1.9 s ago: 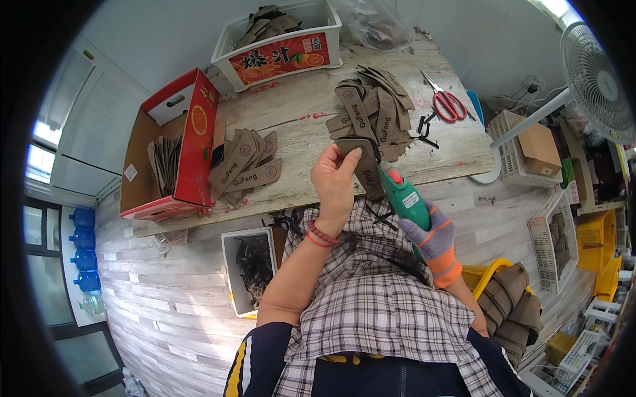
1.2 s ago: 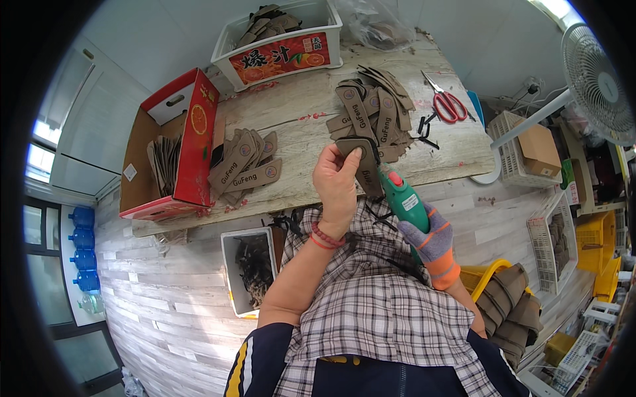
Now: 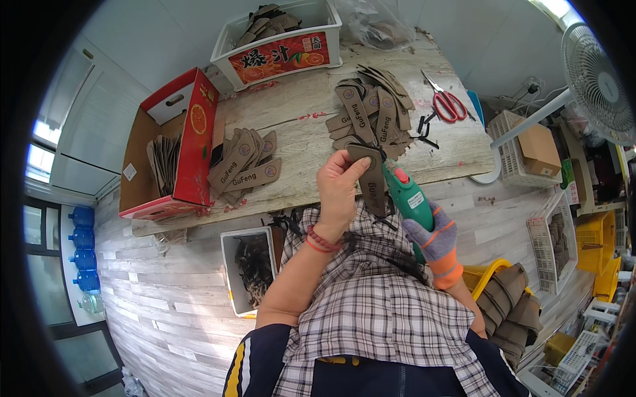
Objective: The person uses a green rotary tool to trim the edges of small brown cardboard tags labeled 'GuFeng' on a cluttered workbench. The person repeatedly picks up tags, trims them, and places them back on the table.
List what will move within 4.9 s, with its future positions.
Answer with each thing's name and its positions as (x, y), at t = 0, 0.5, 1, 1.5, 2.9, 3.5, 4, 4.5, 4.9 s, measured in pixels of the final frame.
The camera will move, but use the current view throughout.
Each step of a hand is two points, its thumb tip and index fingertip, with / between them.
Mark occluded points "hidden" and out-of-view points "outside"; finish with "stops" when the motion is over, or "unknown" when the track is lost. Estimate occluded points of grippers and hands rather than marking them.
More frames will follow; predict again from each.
brown GuFeng tag: (371, 178) (356, 165) (362, 177) (234, 162) stops
brown GuFeng tag: (357, 111) (357, 111) (357, 111) (357, 111) (371, 153) (360, 164) (361, 165) (354, 162) (348, 163)
left hand: (365, 161)/(366, 153) (355, 150)/(359, 151) (364, 167)/(364, 169) (281, 124)/(267, 117) (357, 133)/(357, 131) (358, 139)/(362, 136) (366, 152)/(368, 151) (363, 149)/(362, 147) (363, 155)/(357, 153)

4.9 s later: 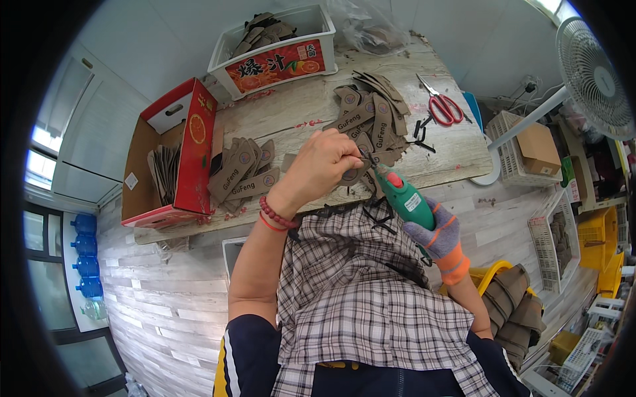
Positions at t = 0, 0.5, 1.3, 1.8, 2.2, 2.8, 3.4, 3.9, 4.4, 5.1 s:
brown GuFeng tag: (343, 171) (350, 169) (304, 175) (235, 170) (235, 170) (235, 170) (235, 170) (235, 170) hidden hidden
brown GuFeng tag: (357, 164) (357, 164) (357, 164) (356, 164) (342, 162) (363, 172) (356, 177) (353, 179) (269, 177) (231, 175)
left hand: (358, 162)/(352, 160) (354, 152)/(353, 153) (307, 152)/(313, 156) (349, 159)/(331, 144) (333, 144)/(332, 142) (350, 151)/(352, 151) (353, 158)/(357, 157) (358, 167)/(356, 168) (276, 163)/(275, 160) (334, 175)/(327, 165)

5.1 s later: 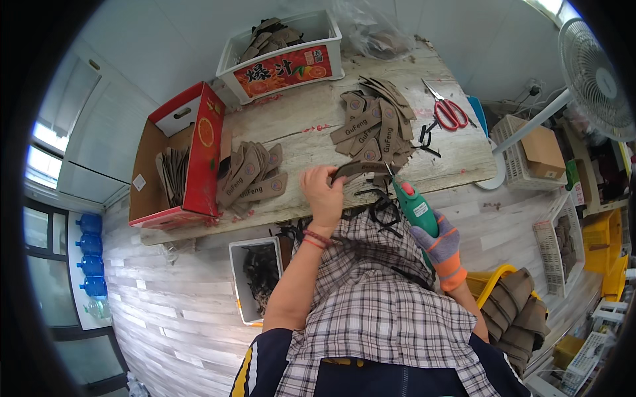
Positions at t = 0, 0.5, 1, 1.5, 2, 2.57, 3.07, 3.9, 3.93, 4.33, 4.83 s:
green rotary cutting tool: (415, 209) (402, 210) (408, 206) (408, 208) (406, 212) (409, 211) (406, 213) (424, 207) (421, 207) (401, 206) (409, 206)
brown GuFeng tag: (358, 170) (351, 166) (367, 183) (354, 189) (350, 197) (349, 196) (342, 197) (244, 173) stops
brown GuFeng tag: hidden hidden hidden hidden (365, 156) (365, 156) (365, 156) (355, 156) (354, 152) (359, 174) (374, 186)
left hand: (341, 179)/(334, 169) (339, 152)/(338, 150) (360, 162)/(361, 159) (357, 166)/(361, 162) (362, 177)/(364, 177) (361, 185)/(360, 186) (359, 189)/(353, 186) (365, 152)/(358, 149) (360, 151)/(354, 148) (348, 152)/(348, 150) (369, 164)/(371, 161)
right hand: (411, 229)/(421, 211) (394, 232)/(410, 208) (402, 228)/(413, 210) (403, 232)/(412, 211) (401, 234)/(411, 211) (406, 235)/(415, 211) (404, 238)/(413, 211) (418, 227)/(427, 214) (415, 227)/(424, 213) (396, 228)/(408, 210) (404, 225)/(414, 209)

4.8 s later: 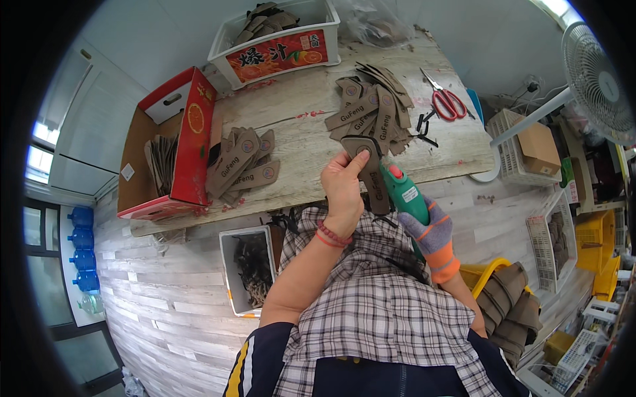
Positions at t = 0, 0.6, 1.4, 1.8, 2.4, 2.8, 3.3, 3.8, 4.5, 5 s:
green rotary cutting tool: (406, 196) (405, 197) (410, 198) (405, 200) (432, 201) (408, 193) stops
brown GuFeng tag: (371, 174) (356, 160) (360, 177) (321, 171) (235, 162) stops
brown GuFeng tag: (385, 120) (385, 120) (385, 120) (385, 120) (385, 112) (357, 153) (375, 161) (374, 177) (368, 167) (353, 167)
left hand: (366, 152)/(368, 148) (350, 149)/(359, 150) (362, 168)/(358, 172) (329, 163)/(328, 164) (386, 102)/(375, 105) (344, 132)/(344, 129) (359, 144)/(361, 142) (367, 152)/(371, 149) (367, 153)/(367, 152) (357, 153)/(359, 152)
right hand: (401, 216)/(410, 199) (401, 219)/(408, 202) (406, 221)/(414, 199) (404, 224)/(411, 201) (426, 218)/(433, 207) (402, 215)/(414, 196) (404, 218)/(414, 199) (408, 217)/(417, 199) stops

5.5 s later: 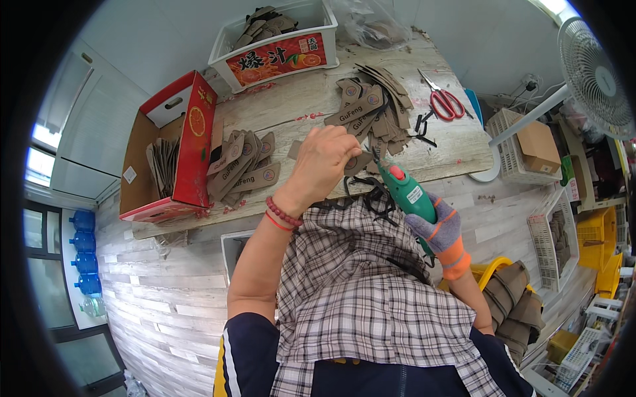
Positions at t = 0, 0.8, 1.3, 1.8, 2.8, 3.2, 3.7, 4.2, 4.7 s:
brown GuFeng tag: (343, 162) (234, 163) (234, 163) (234, 163) (234, 163) (234, 163) (234, 163) (234, 163) hidden
brown GuFeng tag: (354, 111) (361, 105) (352, 130) (372, 157) (362, 151) (365, 161) (355, 164) (344, 152) (281, 146)
left hand: (358, 152)/(353, 151) (352, 102)/(347, 93) (341, 111)/(339, 108) (359, 136)/(360, 134) (353, 141)/(359, 137) (361, 149)/(366, 149) (359, 153)/(361, 153) (363, 148)/(358, 150) (291, 136)/(290, 138)
right hand: (405, 219)/(414, 195) (417, 213)/(425, 200) (402, 208)/(412, 193) (401, 212)/(412, 195) (403, 216)/(413, 195) (405, 215)/(414, 194) (410, 216)/(418, 194) stops

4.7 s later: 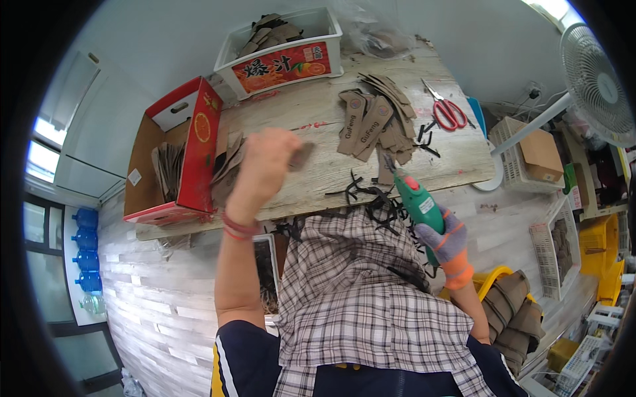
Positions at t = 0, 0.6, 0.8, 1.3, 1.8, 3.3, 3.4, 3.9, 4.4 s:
green rotary cutting tool: (421, 205) (432, 205) (429, 203) (412, 200) (418, 202) (426, 204) (426, 204) (421, 202) (406, 196)
brown GuFeng tag: (283, 156) (237, 172) (237, 172) (237, 172) (237, 172) hidden hidden hidden hidden
brown GuFeng tag: (374, 126) (375, 118) (378, 120) (370, 159) (386, 170) (273, 163) (231, 161) (227, 164) (227, 164)
brown GuFeng tag: (351, 124) (351, 124) (351, 124) (351, 124) (351, 124) (351, 124) (351, 124) (349, 114) (362, 158)
left hand: (293, 147)/(292, 148) (378, 118)/(371, 110) (380, 122)/(376, 116) (355, 137)/(355, 134) (375, 153)/(373, 151) (274, 150)/(276, 142) (232, 145)/(231, 138) (354, 112)/(344, 108) (347, 138)/(342, 140)
right hand: (414, 228)/(423, 208) (427, 223)/(434, 212) (423, 220)/(431, 212) (405, 222)/(417, 204) (410, 223)/(421, 207) (419, 224)/(426, 207) (421, 225)/(428, 209) (416, 221)/(423, 209) (399, 219)/(410, 203)

